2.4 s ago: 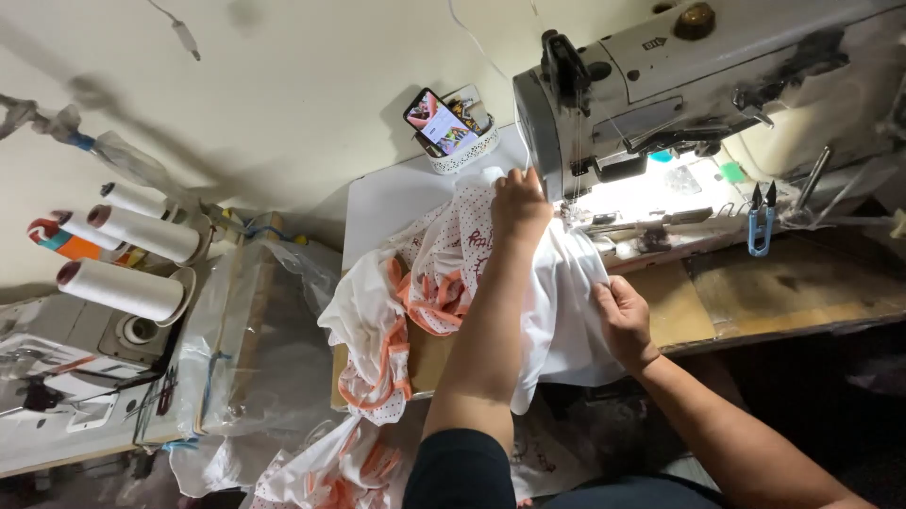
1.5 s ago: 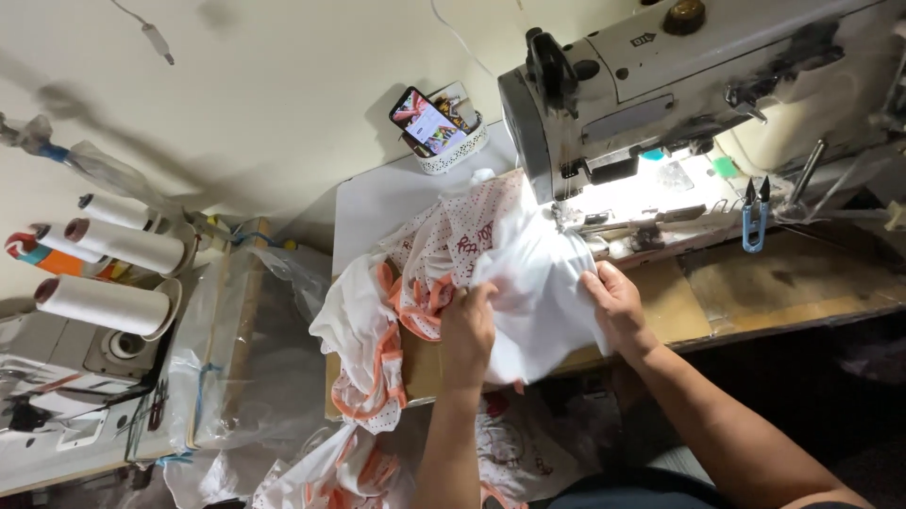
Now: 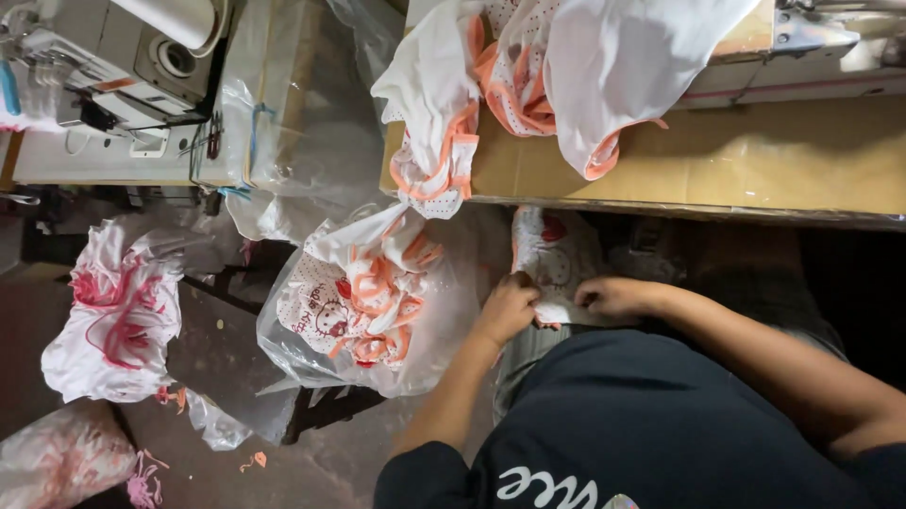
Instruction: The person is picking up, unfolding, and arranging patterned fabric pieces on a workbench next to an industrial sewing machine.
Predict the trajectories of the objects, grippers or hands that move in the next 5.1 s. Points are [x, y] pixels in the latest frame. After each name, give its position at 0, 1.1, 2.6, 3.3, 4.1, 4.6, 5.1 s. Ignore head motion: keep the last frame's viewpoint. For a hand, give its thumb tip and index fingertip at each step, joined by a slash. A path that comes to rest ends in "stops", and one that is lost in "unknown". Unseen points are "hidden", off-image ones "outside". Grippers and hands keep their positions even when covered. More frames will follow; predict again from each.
white dotted garment with orange trim: [552, 276] [852, 123] [892, 122] [904, 52] outside [846, 113] [825, 120]
left hand: [534, 302]/[538, 302] [771, 45]/outside [800, 69]/[801, 13] [608, 72]/[630, 65] [651, 179]/[720, 100] [599, 211]/[647, 182] [605, 210]/[644, 181]
right hand: [586, 310]/[578, 306] [785, 40]/[790, 10] [795, 94]/[771, 118] [770, 105]/[753, 127] [763, 127]/[788, 93] [778, 154]/[808, 127] [772, 157]/[800, 131]

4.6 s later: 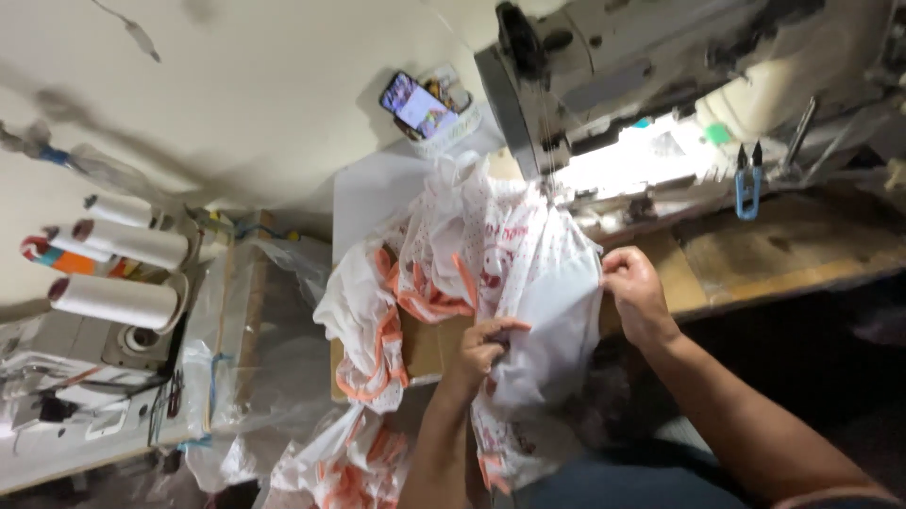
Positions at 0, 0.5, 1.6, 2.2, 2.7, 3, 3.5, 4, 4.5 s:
white dotted garment with orange trim: [535, 290] [538, 293] [536, 283] [543, 288] [545, 283] [545, 285] [547, 283] [548, 277] [531, 286]
left hand: [502, 356]/[526, 324] [506, 353]/[525, 323] [503, 321]/[503, 256] [534, 208]/[538, 197] [535, 184]/[521, 170] [530, 178]/[524, 173] [529, 178]/[526, 169] [523, 176]/[515, 161] [508, 356]/[523, 321]
right hand: [601, 280]/[607, 259] [599, 282]/[604, 263] [606, 276]/[599, 252] [585, 262]/[587, 275] [585, 260]/[590, 274] [589, 262]/[592, 279] [594, 269]/[591, 282] [597, 267]/[592, 275] [600, 294]/[604, 268]

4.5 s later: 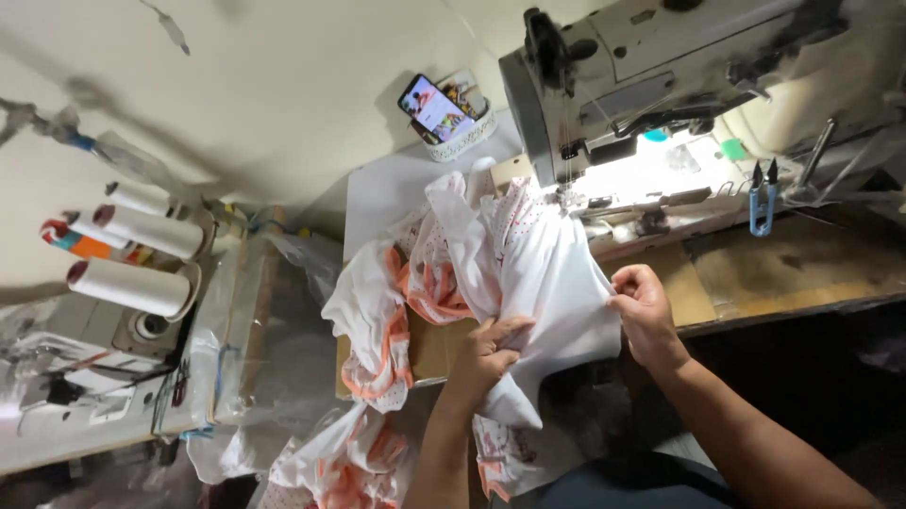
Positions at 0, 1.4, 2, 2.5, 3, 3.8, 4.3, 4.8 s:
bunch of white garments with orange trim: [386, 304] [386, 304] [386, 304] [358, 348] [297, 500] [314, 451] stops
white dotted garment with orange trim: [435, 254] [435, 254] [435, 254] [419, 322] hidden hidden hidden hidden
white dotted garment with orange trim: [541, 290] [509, 242] [511, 238] [491, 252] [411, 321] stops
white dotted garment with orange trim: [512, 455] [512, 455] [512, 455] [512, 455] [512, 455] [387, 507] [426, 418] [540, 308]
left hand: [515, 358]/[532, 324] [575, 274]/[582, 245] [494, 215]/[500, 204] [411, 361]/[406, 365] outside [487, 419]/[477, 427] [414, 343]/[421, 351] [562, 227]/[565, 211]
right hand: [610, 302]/[614, 276] [585, 245]/[589, 269] [592, 273]/[587, 277] [523, 322]/[522, 307] [425, 341]/[437, 347] [521, 446]/[524, 443] [580, 290]/[580, 301] [574, 250]/[587, 224]

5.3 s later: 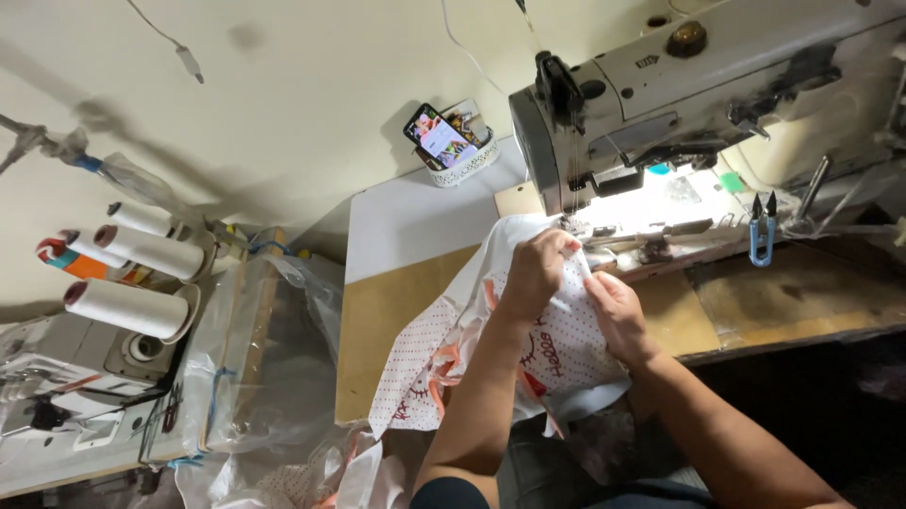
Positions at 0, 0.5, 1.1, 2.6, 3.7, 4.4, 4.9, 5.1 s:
white dotted garment with orange trim: [566, 339] [543, 328] [564, 325] [547, 316] [532, 311] [539, 311] stops
left hand: [556, 250]/[579, 247] [586, 282]/[576, 247] [588, 262]/[573, 245] [503, 367]/[506, 349] [534, 428]/[524, 422] [503, 363]/[526, 343] [508, 368]/[533, 350] [509, 354]/[532, 337]
right hand: [588, 278]/[583, 289] [597, 288]/[584, 298] [598, 267]/[587, 278] [605, 302]/[613, 291] [588, 275]/[585, 286] [601, 308]/[606, 293] [615, 302]/[598, 305] [603, 316]/[605, 329]

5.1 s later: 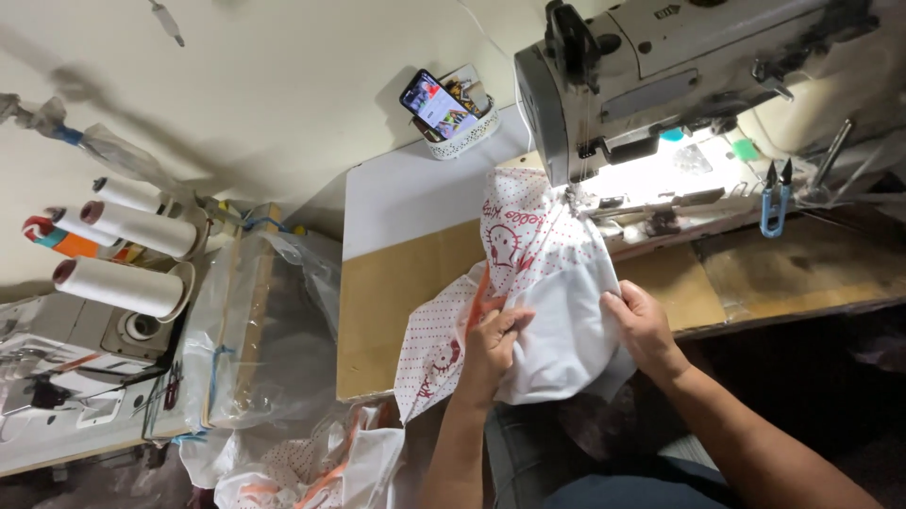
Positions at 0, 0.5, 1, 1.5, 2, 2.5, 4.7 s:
white dotted garment with orange trim: [549, 290] [548, 274] [554, 276] [540, 256] [515, 227] [502, 208] [487, 224]
left hand: [514, 332]/[537, 315] [495, 270]/[515, 253] [517, 340]/[533, 322] [492, 278]/[507, 254] [588, 258]/[591, 234] [513, 231]/[512, 208] [655, 399]/[645, 337]
right hand: [610, 292]/[611, 305] [601, 250]/[602, 266] [600, 260]/[606, 275] [597, 253]/[604, 271] [596, 247]/[596, 265] [689, 334]/[680, 343] outside

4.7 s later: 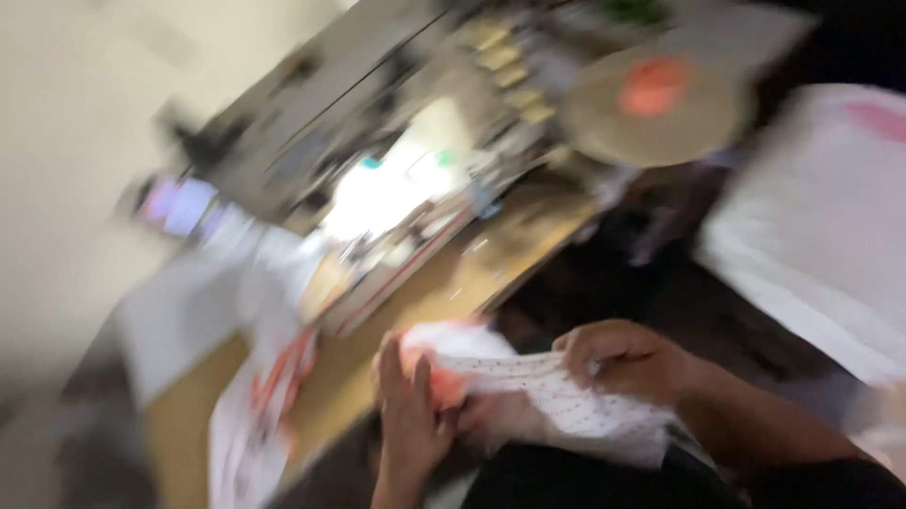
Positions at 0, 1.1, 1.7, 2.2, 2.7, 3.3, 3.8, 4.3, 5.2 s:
stack of dotted fabric pieces with orange trim: [531, 389] [386, 479] [373, 482] [398, 490] stops
white dotted garment with orange trim: hidden hidden hidden [393, 462] [380, 477] outside [350, 437] [357, 358] [353, 371]
left hand: [453, 401]/[424, 352] [412, 495]/[397, 482] [384, 498]/[383, 485] [372, 496]/[371, 500] [327, 503]/[332, 491] [275, 507]/[267, 506] [241, 494]/[234, 498] [330, 291]/[324, 272] [356, 308]/[336, 282]
right hand: [593, 378]/[585, 382] [420, 443]/[405, 435] [427, 481]/[412, 461] [428, 446]/[435, 445] [429, 452]/[437, 436] [400, 467]/[406, 471] [392, 328]/[379, 314] [355, 298]/[358, 275] [384, 309]/[378, 321]

